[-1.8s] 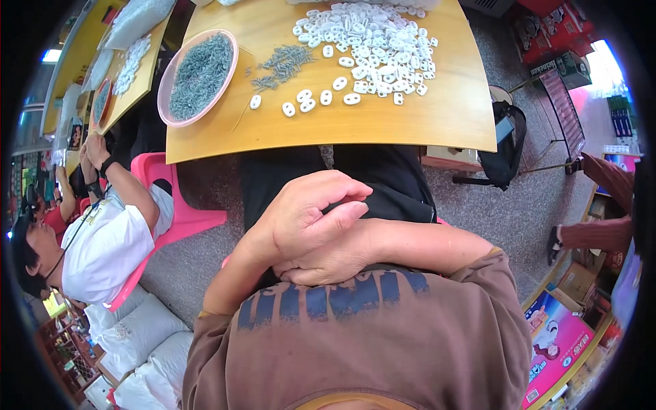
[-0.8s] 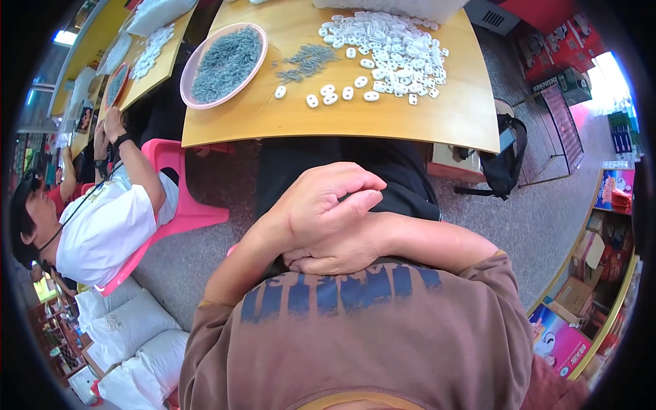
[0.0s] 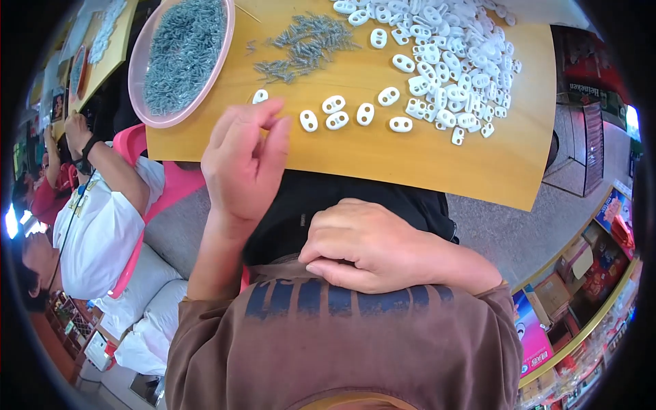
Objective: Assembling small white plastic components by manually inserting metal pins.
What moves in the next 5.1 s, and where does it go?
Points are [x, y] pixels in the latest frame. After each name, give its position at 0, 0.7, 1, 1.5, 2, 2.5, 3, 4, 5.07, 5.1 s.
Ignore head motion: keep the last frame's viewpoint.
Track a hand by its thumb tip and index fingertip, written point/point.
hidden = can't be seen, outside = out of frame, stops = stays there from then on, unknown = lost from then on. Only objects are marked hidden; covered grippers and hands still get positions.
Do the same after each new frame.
white plastic cord-lock plunger: hidden hidden hidden hidden hidden [417, 129] [374, 153] [299, 149] [309, 160] [309, 159]
small pile of metal springs: [308, 45] [308, 45] [308, 45] [308, 45] [308, 45] [308, 45] [308, 45] [308, 45] [288, 57] [287, 57]
left hand: [278, 119]/[274, 102] [320, 119]/[319, 97] [324, 109]/[331, 87] [410, 123]/[415, 109] [408, 113]/[417, 102] [409, 128]/[413, 109] [354, 162]/[365, 129] [298, 160]/[296, 146] [306, 167]/[308, 160] [306, 167]/[308, 160]
right hand: [322, 267]/[321, 262] [370, 192]/[363, 181] [424, 176]/[426, 160] [492, 157]/[492, 142] [475, 151]/[480, 141] [451, 155]/[451, 131] [389, 165]/[390, 141] [376, 105]/[371, 90] [291, 121]/[304, 28] [289, 120]/[303, 28]

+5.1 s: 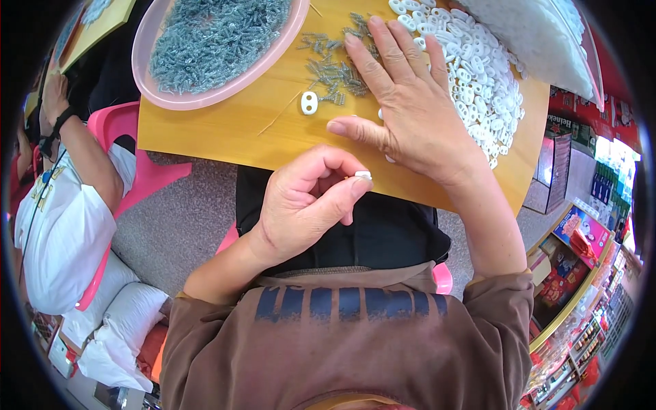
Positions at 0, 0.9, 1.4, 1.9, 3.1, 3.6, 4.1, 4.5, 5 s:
white plastic cord-lock plunger: [363, 175] [363, 177] [363, 178] [360, 179] [359, 181] [354, 175] [354, 175] [350, 165] [379, 155]
right hand: [340, 130]/[371, 40] [336, 125]/[350, 41] [383, 135]/[410, 54] [413, 117]/[421, 89] [436, 75]/[437, 73] [438, 67]/[442, 66] [434, 66]/[443, 68] [436, 75]/[440, 77] [426, 166]/[430, 160]

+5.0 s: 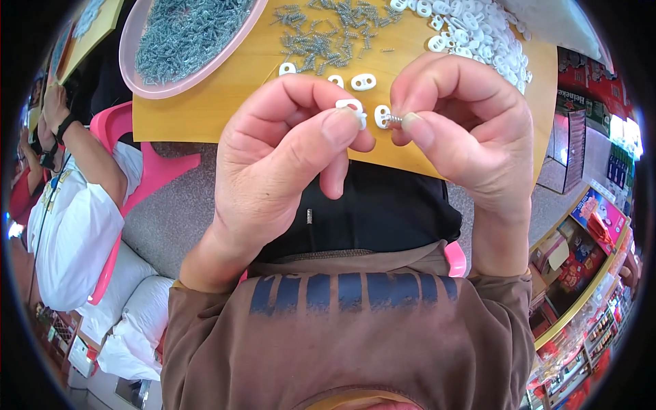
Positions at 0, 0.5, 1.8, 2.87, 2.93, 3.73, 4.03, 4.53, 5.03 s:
white plastic cord-lock plunger: [352, 111] [362, 114] [353, 104] [362, 100] [360, 103] [347, 93] [345, 104] [307, 118] [325, 125]
white oval two-hole cord-lock housing: [383, 116] [383, 116] [383, 116] [383, 116] [383, 116] [383, 116] [383, 116] [383, 116] [403, 115]
small metal spring: [393, 119] [382, 119] [372, 108] hidden hidden [364, 99] [356, 111] [321, 119] [339, 124]
left hand: [335, 110]/[346, 107] [347, 116]/[354, 109] [347, 114]/[349, 103] [347, 113]/[355, 100] [347, 114]/[354, 102] [332, 101]/[340, 93] [333, 112]/[340, 103] [293, 122]/[302, 114] [310, 127]/[315, 120]
right hand: [410, 120]/[414, 113] [398, 122]/[403, 116] [390, 121]/[383, 98] [388, 108]/[383, 104] [386, 107]/[380, 106] [381, 114]/[378, 95] [372, 123]/[371, 109] [455, 118]/[458, 101] [387, 125]/[383, 105]

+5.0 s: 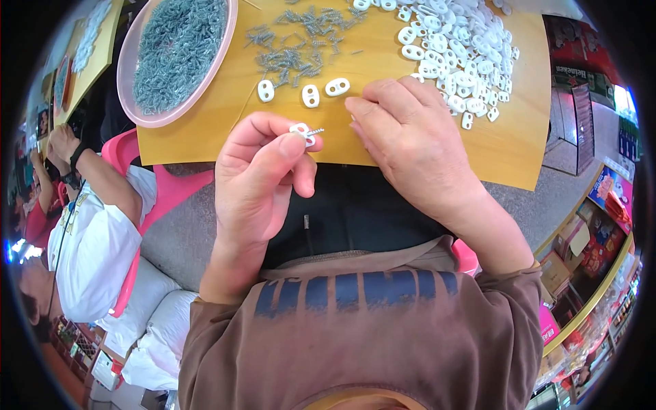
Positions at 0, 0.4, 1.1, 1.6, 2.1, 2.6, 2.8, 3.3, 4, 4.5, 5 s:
white plastic cord-lock plunger: [302, 133] [318, 126] [344, 127] [346, 135] [348, 144] [347, 143] [339, 139] [345, 142] [364, 160] [351, 151] [363, 162]
white oval two-hole cord-lock housing: [377, 112] [393, 109] [416, 116] [390, 129] [388, 133] [378, 131] [366, 130] [359, 134] [372, 143] [351, 135] [367, 151]
small metal spring: [316, 131] [333, 128] [359, 122] [366, 132] [370, 142] [366, 143] [358, 140] hidden hidden hidden hidden
left hand: [288, 138]/[292, 131] [303, 134]/[307, 117] [340, 136]/[343, 106] [350, 144]/[348, 120] [351, 156]/[348, 128] [353, 154]/[340, 113] [344, 144]/[333, 105] [348, 147]/[336, 113] [364, 174]/[338, 142] [347, 163]/[323, 128] [371, 180]/[356, 114]
right hand: [372, 125]/[363, 105] [394, 120]/[394, 100] [437, 109]/[407, 95] [426, 101]/[381, 97] [424, 115]/[380, 104] [409, 123]/[376, 103] [398, 130]/[368, 105] [389, 133]/[364, 117] [410, 124]/[372, 116] [389, 120]/[354, 117] [401, 151]/[381, 130]

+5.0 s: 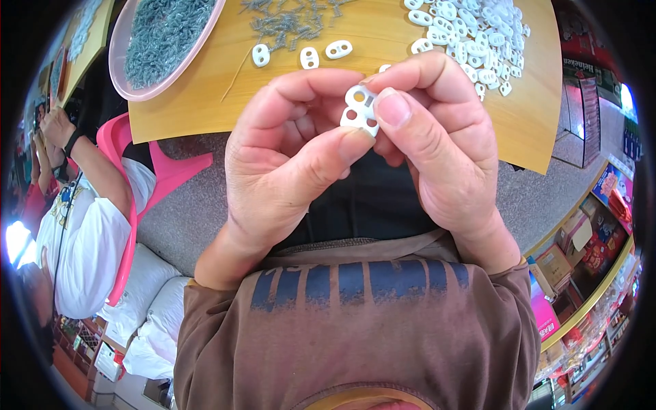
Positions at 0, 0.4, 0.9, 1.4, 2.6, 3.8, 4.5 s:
white plastic cord-lock plunger: [359, 120] [353, 121] [357, 139] [356, 136] [350, 135] [370, 149] [368, 151]
white oval two-hole cord-lock housing: [362, 100] [355, 101] [364, 120] [359, 117] [351, 119] [369, 130] [367, 130]
left hand: [368, 137]/[352, 71] [366, 138]/[354, 76] [353, 157]/[348, 95] [346, 155]/[344, 94] [335, 140]/[326, 86] [358, 167]/[354, 105] [351, 170]/[350, 106]
right hand: [402, 101]/[378, 82] [392, 107]/[371, 88] [391, 144]/[370, 100] [391, 134]/[368, 99] [373, 153]/[362, 107] [395, 168]/[370, 107] [386, 184]/[367, 113]

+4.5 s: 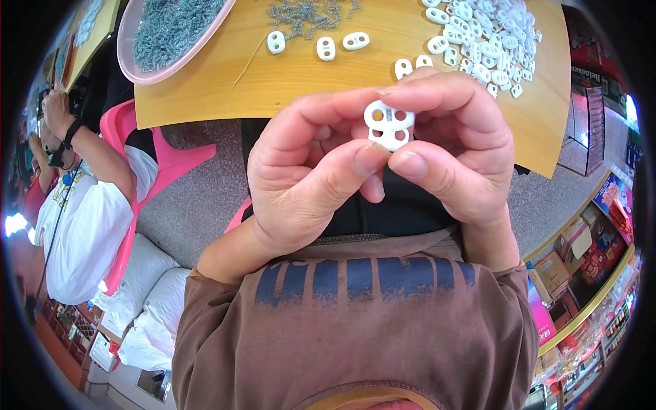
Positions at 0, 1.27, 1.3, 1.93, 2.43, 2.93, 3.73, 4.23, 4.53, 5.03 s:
white plastic cord-lock plunger: [388, 136] [376, 146] [375, 146] [383, 138] [381, 122] [405, 103] [398, 88] [550, 88] [554, 84] outside
white oval two-hole cord-lock housing: [388, 116] [376, 132] [376, 132] [382, 124] [381, 108] [407, 87] [402, 76] [554, 85] [558, 82] outside
left hand: [370, 155]/[372, 92] [362, 163]/[364, 116] [361, 164]/[363, 119] [365, 154]/[362, 100] [346, 133]/[360, 85] [98, 374]/[109, 392] outside [316, 337]/[370, 320] [404, 194]/[426, 164] [347, 148]/[355, 131]
right hand: [407, 169]/[390, 99] [393, 162]/[375, 119] [393, 162]/[375, 122] [401, 162]/[383, 109] [417, 141]/[383, 87] [437, 121]/[416, 68] [417, 106]/[412, 66] [549, 105]/[554, 79] [562, 97]/[561, 76] outside

